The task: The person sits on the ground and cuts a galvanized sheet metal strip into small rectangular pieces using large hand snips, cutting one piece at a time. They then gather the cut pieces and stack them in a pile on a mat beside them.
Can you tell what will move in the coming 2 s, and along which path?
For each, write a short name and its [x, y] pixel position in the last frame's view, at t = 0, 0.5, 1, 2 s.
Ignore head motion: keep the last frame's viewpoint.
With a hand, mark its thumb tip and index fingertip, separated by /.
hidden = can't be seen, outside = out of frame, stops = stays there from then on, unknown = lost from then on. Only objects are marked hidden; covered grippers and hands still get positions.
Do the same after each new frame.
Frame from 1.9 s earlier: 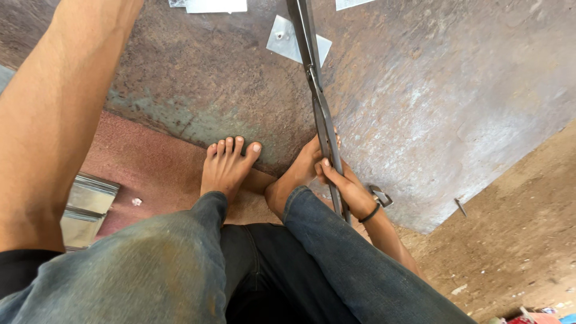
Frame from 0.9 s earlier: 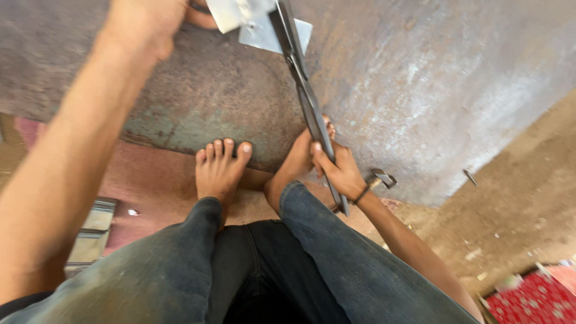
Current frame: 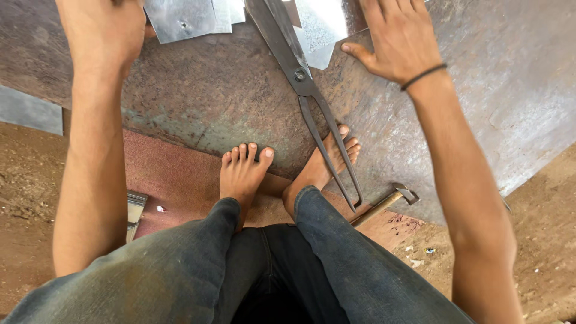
wide metal template with hole: [182, 18] [207, 37] [101, 52] outside
galvanized sheet metal strip: [337, 16] hidden hidden [303, 18]
left hand: outside [173, 20]/[173, 4] [69, 48]/[35, 1] outside

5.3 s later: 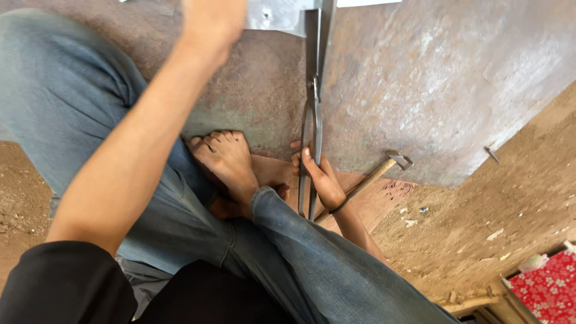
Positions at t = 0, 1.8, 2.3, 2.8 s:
large metal hand snips: [314, 95] [309, 90] [310, 92] [290, 86]
wide metal template with hole: [273, 14] hidden [292, 49] outside
right hand: [305, 151]/[294, 149] [300, 132]/[297, 140] [302, 134]/[297, 147] [342, 91]/[366, 90]

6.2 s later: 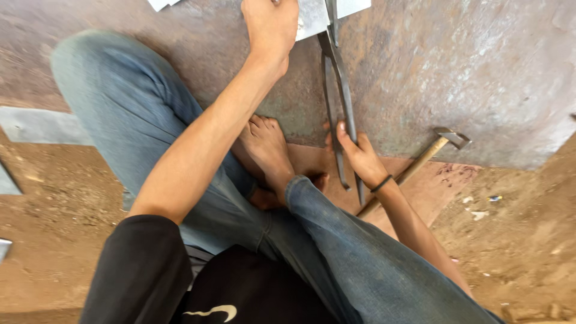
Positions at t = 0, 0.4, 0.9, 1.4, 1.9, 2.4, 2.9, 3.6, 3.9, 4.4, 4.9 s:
large metal hand snips: [333, 56] [330, 22] outside outside outside outside outside outside outside stops
wide metal template with hole: [309, 18] outside outside outside [215, 6] [191, 44] [206, 36] stops
narrow metal template with hole: hidden hidden outside outside outside outside outside [286, 10] [278, 36] [304, 31] outside
galvanized sheet metal strip: [349, 7] outside stops
rectangular galvanized metal piece: hidden hidden outside outside outside outside outside outside outside [341, 1] outside
left hand: outside outside outside outside [227, 20]/outside outside [298, 14]/outside [301, 47]/[278, 42] [284, 51]/outside [289, 30]/outside outside
right hand: [340, 125]/[328, 134] [336, 91]/[349, 100] outside outside outside outside outside outside outside [363, 28]/[356, 17] outside

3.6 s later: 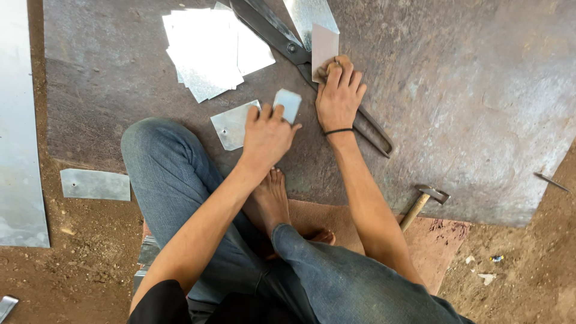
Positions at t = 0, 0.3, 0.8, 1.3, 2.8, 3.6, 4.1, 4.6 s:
large metal hand snips: [304, 61] [301, 57] [301, 57] [301, 57] [315, 70] [314, 74] [315, 85] [308, 80]
narrow metal template with hole: [286, 106] [281, 122] [299, 118] [293, 89] hidden hidden hidden [274, 48]
rectangular galvanized metal piece: [324, 51] [353, 75] [325, 99] [313, 77] hidden hidden hidden hidden
left hand: [298, 129]/[281, 126] [285, 131]/[274, 94] [289, 118]/[284, 95] [291, 89]/[287, 77] unknown
right hand: [325, 84]/[332, 72] [354, 93]/[367, 87] [341, 115]/[337, 109] [325, 97]/[326, 81] [335, 139]/[335, 119] [331, 131]/[330, 144] [331, 130]/[336, 145] [326, 134]/[339, 147]

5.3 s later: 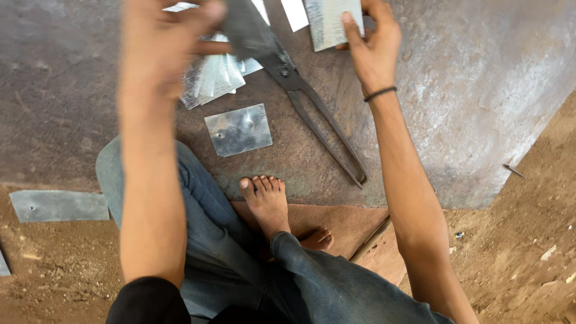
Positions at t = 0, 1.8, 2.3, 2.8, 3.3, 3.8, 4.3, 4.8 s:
large metal hand snips: [292, 81] [317, 82] [316, 82] [308, 71] [307, 71] [303, 74] [295, 80] [323, 90]
narrow metal template with hole: hidden hidden hidden outside outside [263, 20] [163, 53] [120, 55]
galvanized sheet metal strip: [335, 22] hidden hidden outside outside hidden hidden hidden
right hand: [343, 14]/[351, 2] [338, 152]/[335, 125] [338, 155]/[336, 121] [330, 135]/[331, 140] [330, 128]/[327, 135] [323, 125]/[330, 128] [317, 119]/[343, 101] [314, 107]/[337, 86]

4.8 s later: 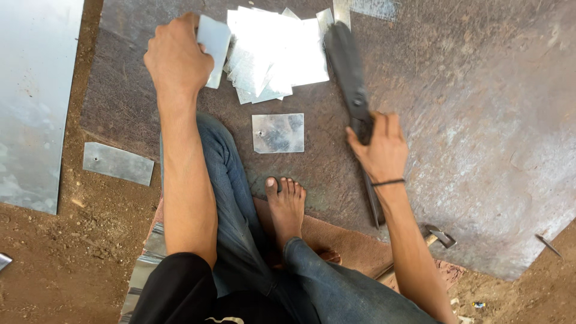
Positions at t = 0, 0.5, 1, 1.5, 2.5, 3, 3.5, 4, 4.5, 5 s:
large metal hand snips: [361, 115] [404, 112] stops
stack of cut metal pieces: [273, 52] [273, 52] [277, 28] [269, 34] outside [273, 3] [297, 33] [297, 20] [306, 14] [322, 13]
thin metal offcut strips: [349, 11] [348, 16] [428, 6] [418, 12] stops
left hand: [195, 51]/[195, 32] [277, 84]/[242, 19] [267, 74]/[233, 22] [268, 83]/[243, 37] [275, 69]/[255, 28] [299, 54]/outside [306, 60]/outside [306, 53]/outside [299, 36]/[291, 9] [301, 32]/[302, 16]
right hand: [350, 130]/[374, 115] [323, 80]/[333, 54] [369, 17]/outside [287, 73]/[309, 54] [287, 45]/[288, 18] [316, 61]/[323, 11] [317, 64]/[345, 37] [311, 53]/[346, 21] [317, 54]/[338, 21] [324, 68]/[342, 54]

